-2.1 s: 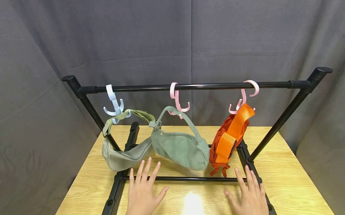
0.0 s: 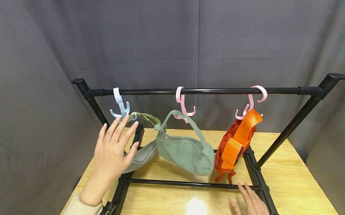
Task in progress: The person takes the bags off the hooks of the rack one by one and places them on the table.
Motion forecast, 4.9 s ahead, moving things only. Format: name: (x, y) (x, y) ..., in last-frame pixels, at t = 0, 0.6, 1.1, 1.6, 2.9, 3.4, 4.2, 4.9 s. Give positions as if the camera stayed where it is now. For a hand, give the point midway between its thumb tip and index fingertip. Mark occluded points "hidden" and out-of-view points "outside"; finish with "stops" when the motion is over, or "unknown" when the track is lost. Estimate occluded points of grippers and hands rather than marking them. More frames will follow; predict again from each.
left hand: (140, 130) (132, 110) (127, 98) (123, 93) stops
right hand: (231, 186) (227, 189) (224, 192) (222, 192) (198, 192) (187, 191) (179, 175) (165, 163)

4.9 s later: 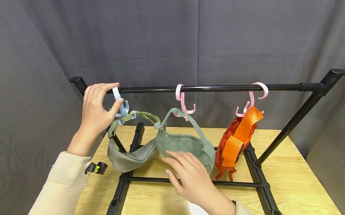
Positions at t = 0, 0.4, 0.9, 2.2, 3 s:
right hand: (166, 161) (160, 154) (154, 146) (138, 118) (138, 113)

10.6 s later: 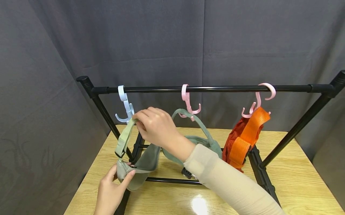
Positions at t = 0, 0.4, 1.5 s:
light gray-green crescent bag: (139, 170) (126, 171) (113, 165)
left hand: (135, 163) (119, 158) (104, 148)
right hand: (140, 118) (142, 117) (142, 128)

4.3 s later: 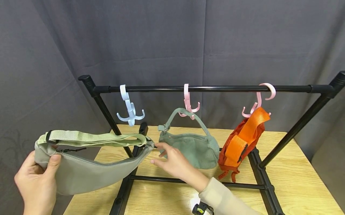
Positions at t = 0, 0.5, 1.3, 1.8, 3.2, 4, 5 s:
light gray-green crescent bag: (92, 174) (94, 174) (100, 176) (102, 176) (115, 179) (125, 183) (131, 185)
left hand: (66, 146) (64, 144) (67, 142) (68, 142) (84, 148) (96, 155) (103, 159)
right hand: (155, 149) (155, 151) (155, 153) (156, 153) (161, 155) (165, 158) (167, 161)

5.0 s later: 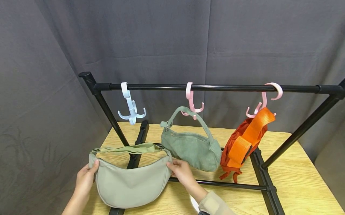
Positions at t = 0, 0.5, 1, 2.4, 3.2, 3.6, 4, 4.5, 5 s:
left hand: (104, 157) (109, 162) (107, 166) (107, 165) (114, 157) (123, 154) (131, 152) (140, 152) (146, 152)
right hand: (168, 160) (172, 160) (171, 161) (170, 163) (172, 167) (176, 169) (183, 169) (189, 171) (196, 174)

